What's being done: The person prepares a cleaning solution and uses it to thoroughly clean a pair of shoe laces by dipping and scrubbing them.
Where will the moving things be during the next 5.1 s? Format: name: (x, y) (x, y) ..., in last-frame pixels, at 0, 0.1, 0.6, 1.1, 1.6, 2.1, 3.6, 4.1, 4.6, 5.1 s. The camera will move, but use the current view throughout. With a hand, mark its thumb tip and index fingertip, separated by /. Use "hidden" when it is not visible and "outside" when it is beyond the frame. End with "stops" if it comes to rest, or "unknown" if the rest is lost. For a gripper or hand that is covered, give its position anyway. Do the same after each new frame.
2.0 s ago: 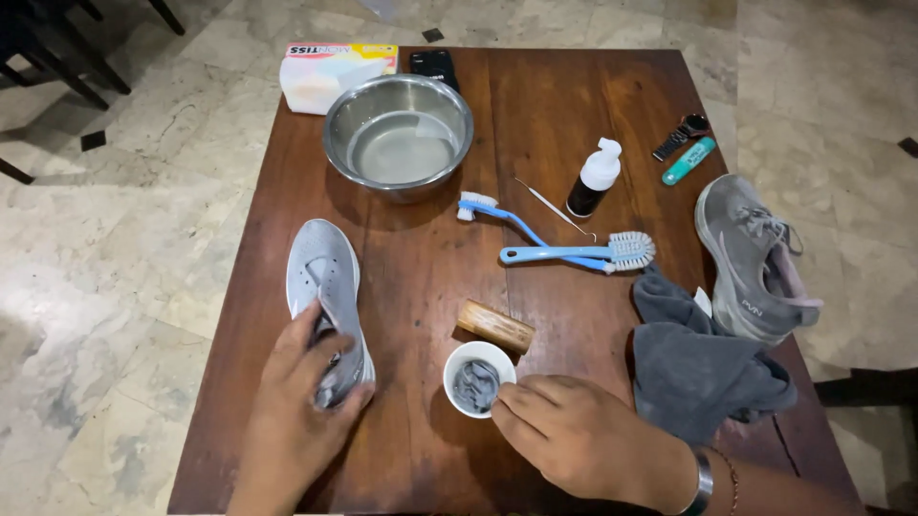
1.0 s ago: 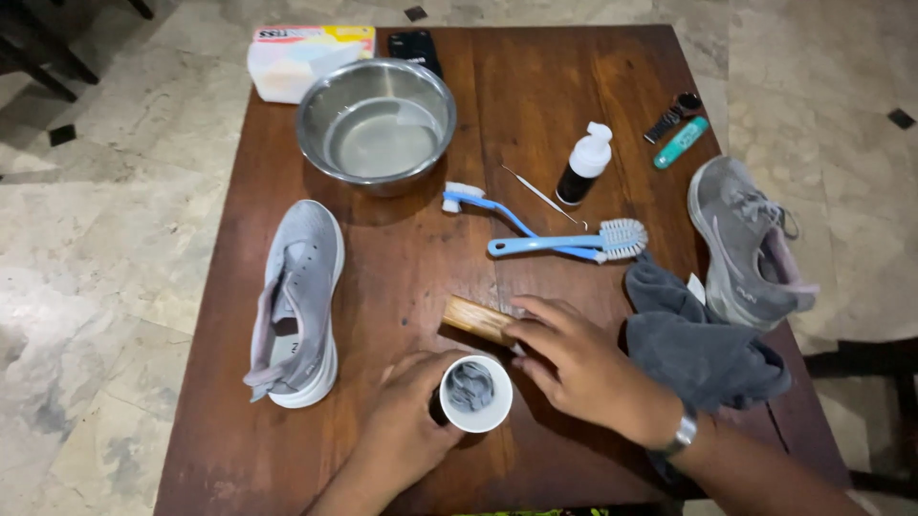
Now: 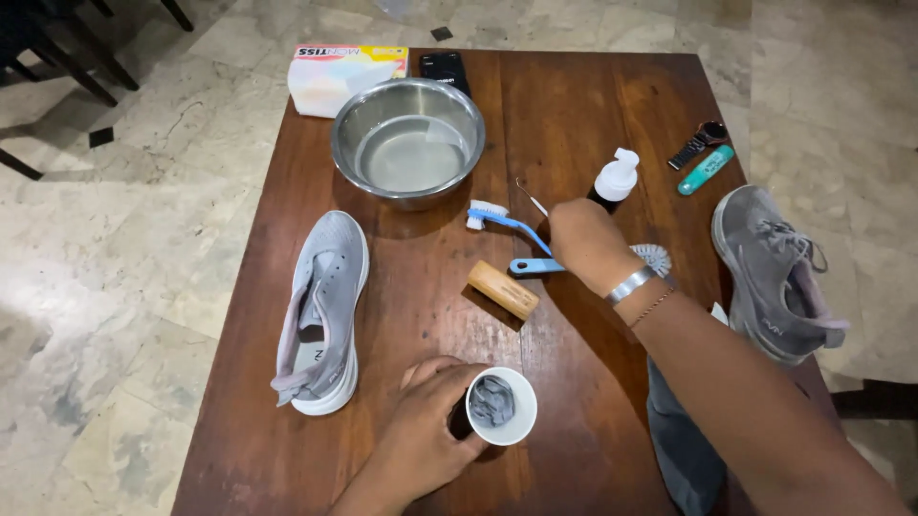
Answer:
white patterned paper cup: (498, 407) (500, 408) (495, 403) (491, 398) (494, 396) (498, 398) (498, 401) (499, 400) (494, 389) (493, 394)
gray shoelaces: (491, 400) (493, 400) (489, 395) (483, 386) (480, 380) (487, 380) (488, 379) (489, 386) (486, 370) (484, 375)
thin metal pick tool: (545, 212) (544, 207) (657, 261) (545, 394) (512, 375) (503, 369) hidden hidden hidden hidden
left hand: (489, 433)/(496, 373) (484, 431)/(496, 376) (480, 421)/(492, 370) (476, 413)/(478, 358) (484, 416)/(482, 359) (483, 414)/(483, 359) (483, 413)/(490, 369) (487, 415)/(491, 369) (479, 403)/(478, 351) (479, 402)/(482, 353)
right hand: (579, 242)/(571, 254) (574, 232)/(567, 243) (646, 270)/(623, 280) (528, 403)/(534, 404) (510, 382)/(513, 386) (507, 374)/(518, 393) (508, 391)/(506, 407) (520, 387)/(518, 407) (516, 377)/(509, 390) (514, 371)/(511, 383)

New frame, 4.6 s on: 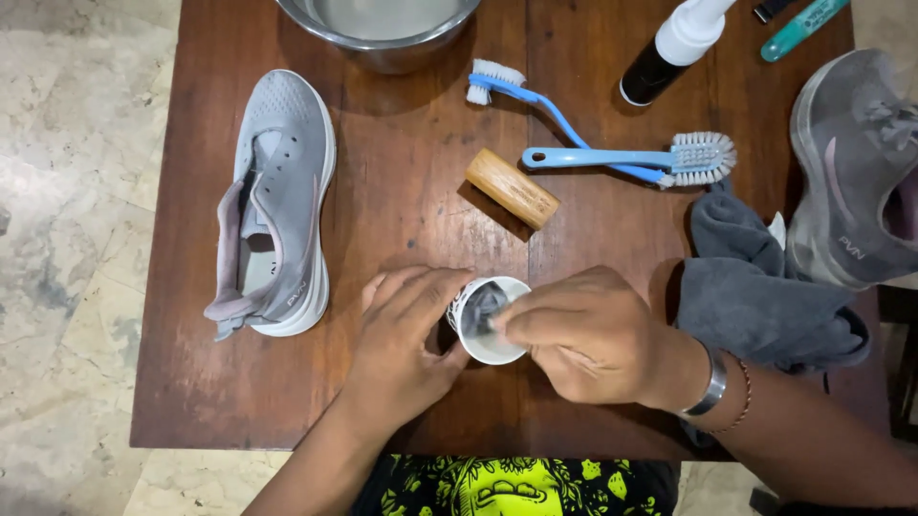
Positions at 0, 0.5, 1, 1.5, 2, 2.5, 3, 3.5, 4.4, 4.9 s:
white patterned paper cup: (492, 320) (490, 325) (492, 324) (492, 321) (483, 307) (483, 306) (477, 277) (444, 168) (436, 155) (441, 152)
gray shoelaces: (483, 310) (480, 314) (483, 312) (481, 312) (476, 306) (482, 302) (472, 265) (436, 129) outside outside
thin metal pick tool: hidden hidden hidden hidden (568, 248) (582, 250) (598, 198) (549, 74) outside outside
left hand: (472, 333)/(474, 275) (473, 332)/(478, 278) (478, 334)/(481, 278) (475, 332)/(481, 279) (464, 328)/(461, 273) (471, 321)/(458, 266) (461, 309)/(458, 230) (461, 225)/(422, 145) (452, 197)/(412, 132) (455, 198)/(418, 134)
right hand: (524, 322)/(512, 335) (521, 311)/(515, 323) (513, 314)/(517, 347) (504, 325)/(506, 330) (539, 265)/(551, 262) (566, 261)/(580, 251) (576, 209)/(588, 203) (531, 69)/(559, 76) outside outside

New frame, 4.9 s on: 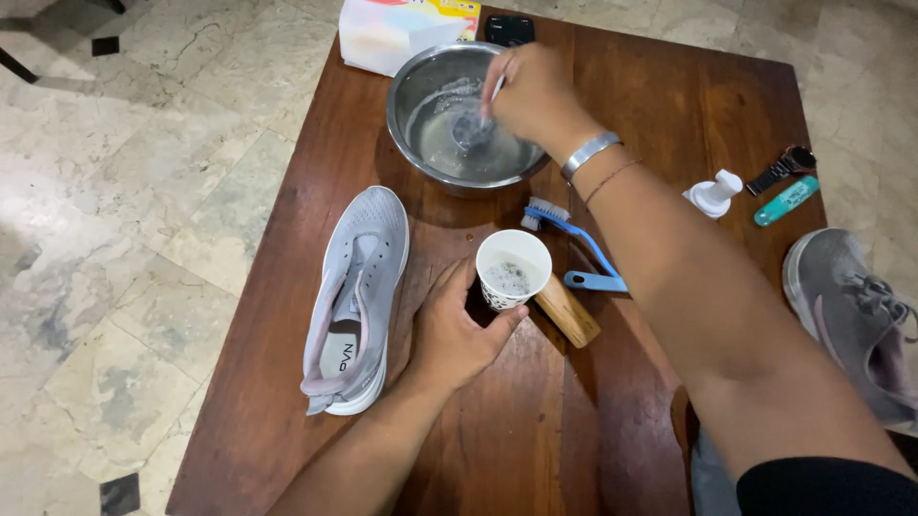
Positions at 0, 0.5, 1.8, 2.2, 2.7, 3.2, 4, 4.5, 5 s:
gray shoelaces: (470, 129) (469, 145) (467, 80) (445, 157) (447, 145) (445, 133) (411, 68) (449, 61) (491, 53)
thin metal pick tool: (495, 90) (487, 105) hidden (480, 122) (479, 115) (500, 88) (489, 28) hidden hidden
left hand: (519, 308)/(495, 254) (517, 303)/(493, 257) (500, 295)/(481, 245) (502, 297)/(482, 247) (504, 295)/(483, 251) (504, 297)/(484, 244) (504, 296)/(484, 248) (511, 301)/(482, 245) (504, 297)/(485, 247)
right hand: (508, 106)/(482, 113) (478, 123)/(479, 121) (584, 5)/outside (480, 122)/(468, 137) (478, 126)/(459, 141) (482, 113)/(468, 119) (510, 27)/(495, 24) unknown

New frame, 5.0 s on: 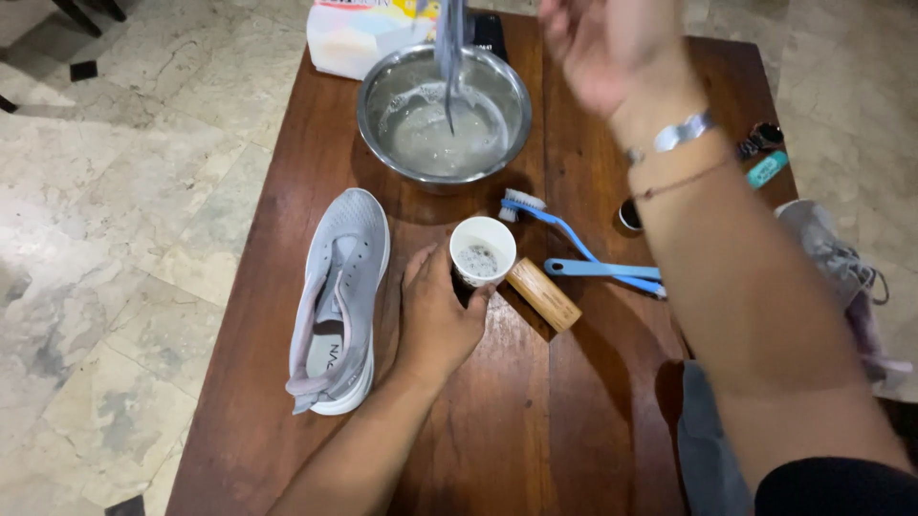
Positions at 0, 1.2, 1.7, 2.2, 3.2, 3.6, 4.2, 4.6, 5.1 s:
white patterned paper cup: (482, 254) (484, 255) (484, 253) (485, 254) (483, 255) (480, 251) (452, 237) (456, 242) (458, 243)
gray shoelaces: (449, 50) (420, 158) (414, 161) (405, 99) (422, 162) (414, 159) (440, 117) (452, 113) (441, 135)
wooden block brush: (544, 294) (544, 294) (544, 294) (544, 294) (544, 294) (544, 294) (544, 294) (544, 294) (537, 270)
thin metal pick tool: hidden (453, 116) (440, 140) (486, 57) (438, 138) (439, 140) (513, 99) (536, 97) (523, 109)
left hand: (484, 288)/(462, 241) (486, 288)/(462, 235) (486, 288)/(464, 245) (484, 288)/(470, 228) (483, 289)/(464, 241) (481, 286)/(459, 239) (461, 274)/(412, 215) (460, 291)/(413, 226) (562, 315)/(563, 288)
right hand: outside (454, 121)/(440, 129) (436, 131)/(444, 134) (502, 53)/(504, 53) (446, 122)/(443, 137) (450, 122)/(444, 141) (532, 94)/(533, 95) (559, 93)/(560, 96) (549, 104)/(545, 108)

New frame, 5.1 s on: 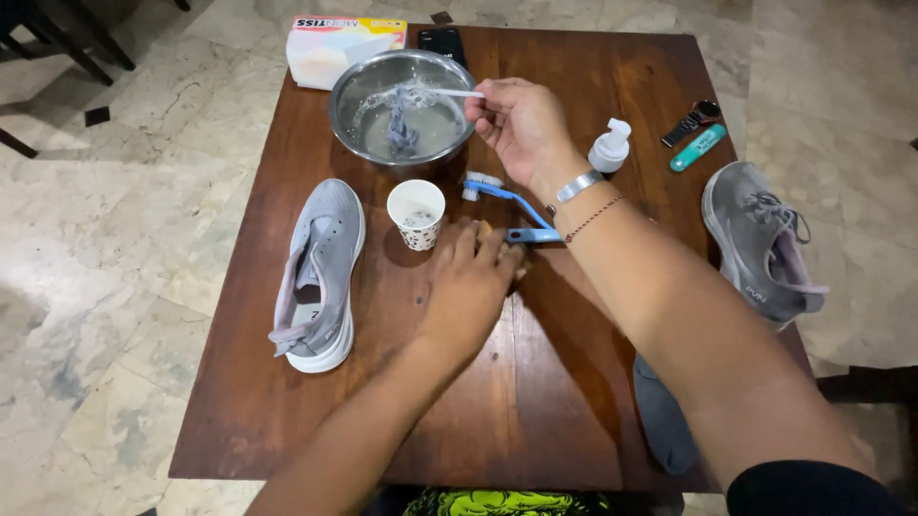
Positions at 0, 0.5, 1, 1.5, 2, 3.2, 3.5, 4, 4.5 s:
gray shoelaces: (400, 125) (399, 128) (403, 146) stops
thin metal pick tool: (462, 93) (459, 92) (450, 129) (530, 139) (596, 297) hidden (641, 359) (543, 191) (427, 118)
dark gray towel: (664, 416) (664, 416) (666, 429) (530, 357) (532, 362) (550, 388) (545, 373) (524, 358) (505, 350)
left hand: (514, 271)/(513, 246) (545, 312)/(553, 316) (652, 394)/(652, 391) (444, 367)/(460, 334) (469, 376)/(442, 337) (305, 503)/(354, 485) (423, 403)/(441, 370) (403, 310)/(426, 285) (412, 315)/(426, 294)
right hand: (483, 87)/(480, 90) (478, 87)/(472, 90) (456, 127)/(450, 130) (541, 161)/(527, 161) (613, 346)/(593, 320) unknown

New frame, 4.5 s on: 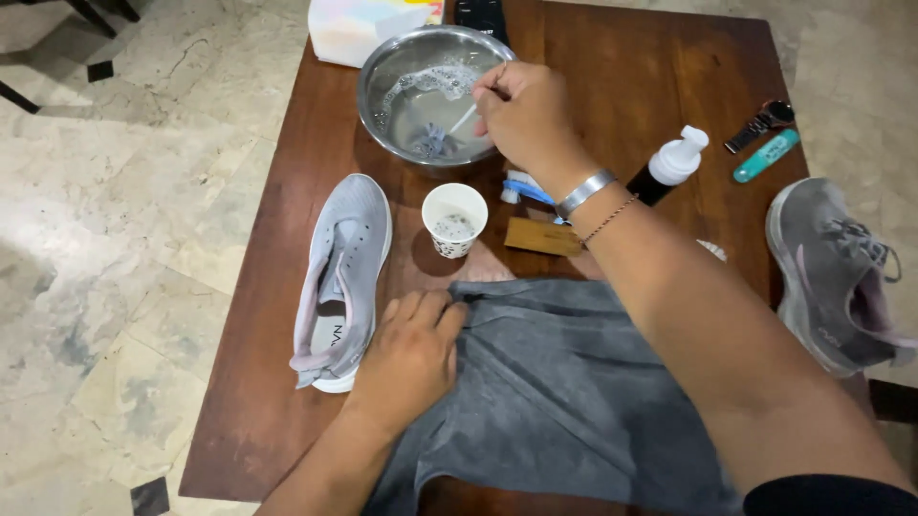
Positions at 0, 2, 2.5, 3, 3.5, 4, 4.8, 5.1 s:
white patterned paper cup: (455, 219) (621, 120) (600, 135) (600, 144) stops
gray shoelaces: (433, 140) hidden hidden (438, 16) (428, 43) (412, 69) (427, 11) (429, 26)
thin metal pick tool: (470, 112) hidden hidden hidden (591, 24) (653, 223) hidden hidden
dark gray towel: (552, 394) (674, 438) stops
left hand: (443, 338)/(459, 315) (630, 154)/(604, 74) (611, 173)/(581, 89) (461, 56)/outside (434, 11)/(434, 8) outside/(427, 1) outside outside/(437, 18)

